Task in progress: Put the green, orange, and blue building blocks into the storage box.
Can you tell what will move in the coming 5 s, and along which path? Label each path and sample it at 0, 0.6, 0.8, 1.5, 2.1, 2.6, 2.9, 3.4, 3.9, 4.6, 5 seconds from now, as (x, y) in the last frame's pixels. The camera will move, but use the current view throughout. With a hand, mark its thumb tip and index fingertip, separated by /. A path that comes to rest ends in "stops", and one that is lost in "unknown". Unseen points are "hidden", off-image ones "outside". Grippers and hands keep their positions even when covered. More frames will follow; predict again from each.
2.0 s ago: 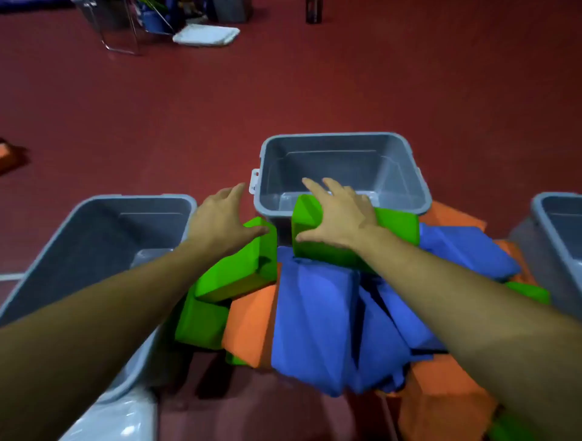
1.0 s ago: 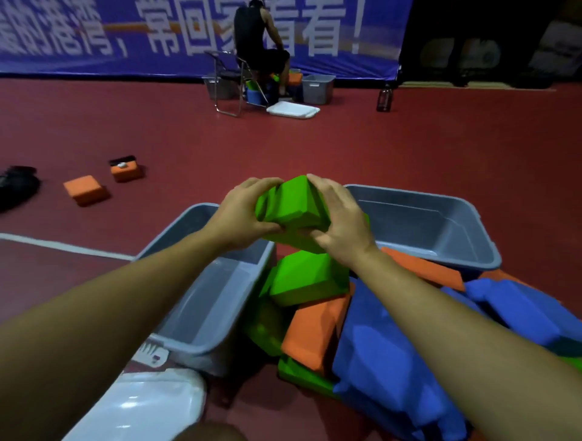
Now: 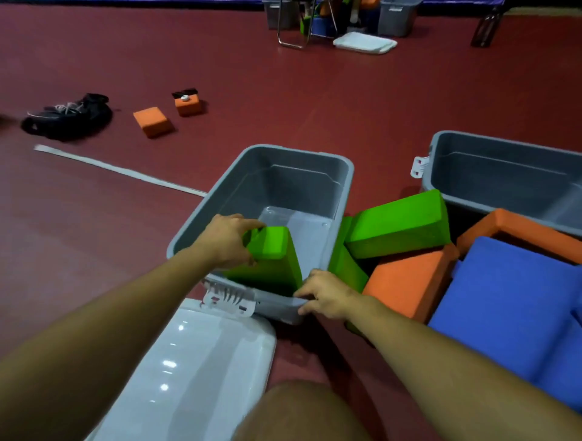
green foam block: (266, 259) (243, 287) (252, 281) (284, 251) (282, 268) (265, 275) (265, 274) (229, 272) (228, 292) (254, 302) (255, 308)
green foam block: (346, 262) (346, 262) (346, 262) (342, 265) (346, 259) (344, 242) (358, 228) (266, 204) (276, 273) (310, 294) (309, 303)
gray plastic storage box: (268, 227) (248, 251) stops
left hand: (257, 265)/(263, 224) (237, 296)/(235, 253) (245, 286)/(243, 247) (279, 255)/(275, 223) (279, 274)/(272, 240) (261, 280)/(257, 247) (262, 279)/(258, 245) (216, 291)/(217, 248) (217, 301)/(216, 258) (246, 319)/(245, 278) (249, 325)/(249, 283)
right hand: (296, 312)/(294, 302) (314, 330)/(310, 304) (340, 276)/(341, 264) (341, 268)/(340, 230) (350, 254)/(346, 240) (338, 260)/(341, 224) (353, 233)/(377, 200) (283, 235)/(284, 191) (286, 288)/(266, 251) (325, 301)/(304, 268) (321, 313)/(300, 279)

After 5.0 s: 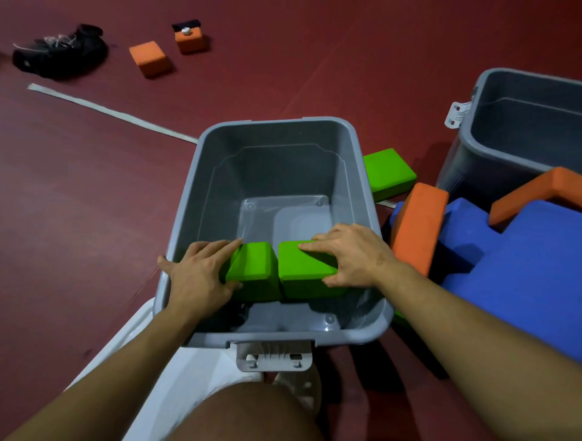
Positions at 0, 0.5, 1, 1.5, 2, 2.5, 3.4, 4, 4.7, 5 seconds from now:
green foam block: (387, 173) (387, 173) (387, 173) (387, 173) (387, 173) (387, 173) (376, 175) (390, 139) (374, 87) (300, 150)
left hand: (239, 288)/(240, 242) (245, 294)/(242, 249) (248, 290)/(244, 248) (247, 294)/(244, 250) (273, 239)/(261, 225) (361, 188)/(349, 182) (377, 182)/(366, 168) (381, 177)/(367, 160) (361, 114)/(365, 26) (300, 174)/(294, 114)
right hand: (320, 281)/(299, 242) (320, 285)/(297, 243) (318, 286)/(296, 243) (319, 284)/(296, 242) (340, 222)/(349, 198) (401, 162)/(419, 147) (384, 178)/(399, 176) (400, 140)/(417, 115) (389, 118)/(407, 42) (410, 191)/(441, 152)

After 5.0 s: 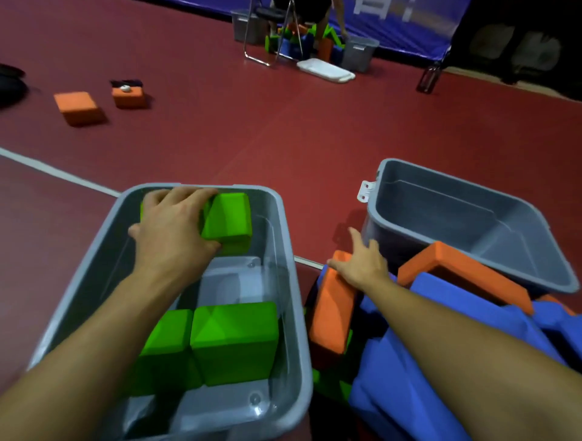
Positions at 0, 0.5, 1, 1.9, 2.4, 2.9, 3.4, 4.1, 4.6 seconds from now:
green foam block: (218, 223) (205, 259) (160, 270) (164, 288) (162, 294) (166, 302) stops
orange foam block: (334, 303) (336, 231) (225, 214) (235, 280) (234, 291) (234, 294) (234, 294) (244, 292) (244, 292)
blue foam block: (473, 309) (473, 309) (473, 309) (473, 309) (473, 309) (473, 309) (473, 309) (473, 309) (463, 388)
left hand: (217, 247)/(213, 190) (203, 280)/(203, 228) (156, 292)/(152, 236) (164, 305)/(164, 269) (162, 314)/(163, 278) (176, 328)/(172, 281) (180, 328)/(177, 281) (261, 330)/(258, 272) (444, 385)/(422, 306)
right hand: (327, 259)/(351, 225) (321, 222)/(355, 192) (244, 253)/(268, 215) (258, 291)/(255, 267) (256, 309)/(251, 284) (233, 321)/(242, 283) (234, 326)/(241, 284) (303, 314)/(311, 269) (459, 330)/(477, 282)

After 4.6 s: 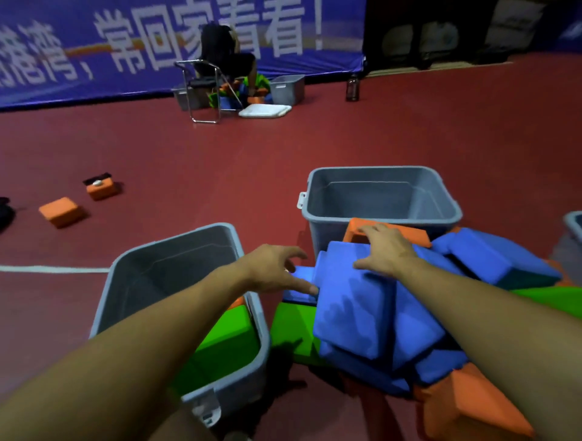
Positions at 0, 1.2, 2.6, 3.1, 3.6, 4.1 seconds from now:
blue foam block: (355, 300) (300, 306) (232, 225) (150, 268) (161, 287) (165, 295)
blue foam block: (418, 314) (380, 318) (292, 198) (193, 238) (200, 270) (200, 279)
left hand: (313, 292)/(308, 258) (303, 296)/(288, 256) (209, 235)/(207, 197) (124, 276)/(123, 243) (137, 297)/(142, 268) (149, 305)/(150, 284)
right hand: (352, 268)/(359, 235) (365, 311)/(391, 278) (304, 216)/(330, 193) (214, 248)/(225, 221) (220, 278)/(212, 255) (217, 283)/(207, 265)

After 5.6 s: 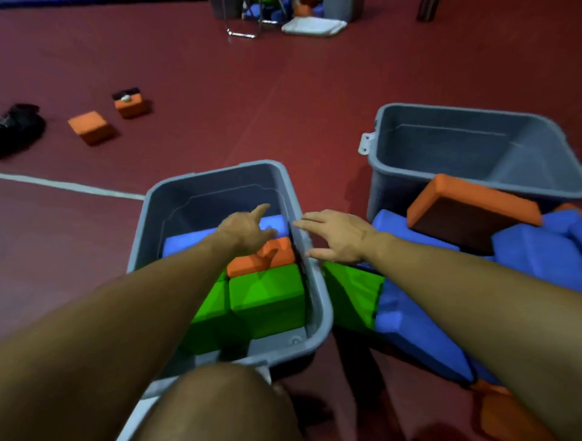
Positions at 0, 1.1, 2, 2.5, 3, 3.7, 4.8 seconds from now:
orange foam block: (473, 211) (436, 211) (342, 216) (339, 213) (339, 216) (342, 192) (191, 186)
blue foam block: (420, 332) (420, 332) (425, 326) (422, 338) (432, 342) (438, 306) (264, 157)
left hand: (274, 231)/(264, 203) (406, 230)/(395, 201) (405, 228)/(374, 197) (395, 228)/(366, 193) (398, 232)/(367, 195) (403, 213)/(373, 179) (182, 191)/(165, 149)
right hand: (307, 252)/(296, 221) (440, 212)/(432, 181) (450, 309)/(424, 284) (431, 317)/(391, 300) (453, 322)/(405, 310) (446, 277)/(431, 248) (288, 172)/(307, 139)

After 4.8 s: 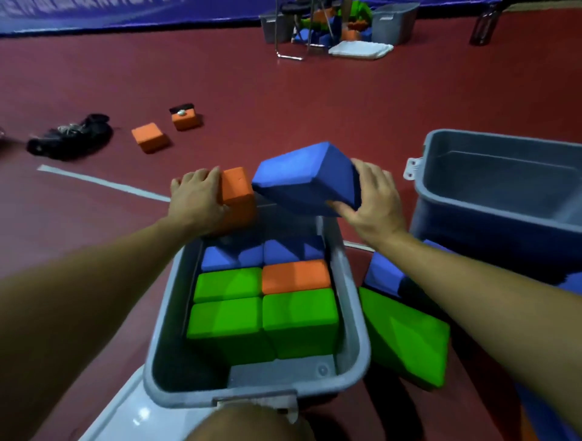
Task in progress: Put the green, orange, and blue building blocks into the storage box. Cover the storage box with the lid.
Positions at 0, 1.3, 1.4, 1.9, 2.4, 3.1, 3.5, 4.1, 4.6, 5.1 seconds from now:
orange foam block: (232, 200) (239, 220) (239, 222) (240, 230) (231, 232) (230, 232) (230, 234) (204, 253) (173, 277) (173, 277)
blue foam block: (307, 180) (280, 212) (279, 214) (281, 225) (279, 228) (278, 227) (276, 229) (255, 249) (229, 274) (229, 274)
left hand: (227, 207)/(216, 167) (239, 230)/(243, 202) (236, 232)/(240, 204) (239, 242)/(242, 217) (258, 241)/(242, 223) (255, 241)/(243, 222) (245, 240)/(235, 221) (85, 338)/(69, 320) outside outside
right hand: (332, 198)/(354, 165) (290, 216)/(293, 196) (288, 218)/(291, 200) (289, 232)/(289, 219) (283, 240)/(283, 220) (281, 241)/(290, 225) (280, 244)/(291, 234) (49, 356)/(66, 278) outside outside

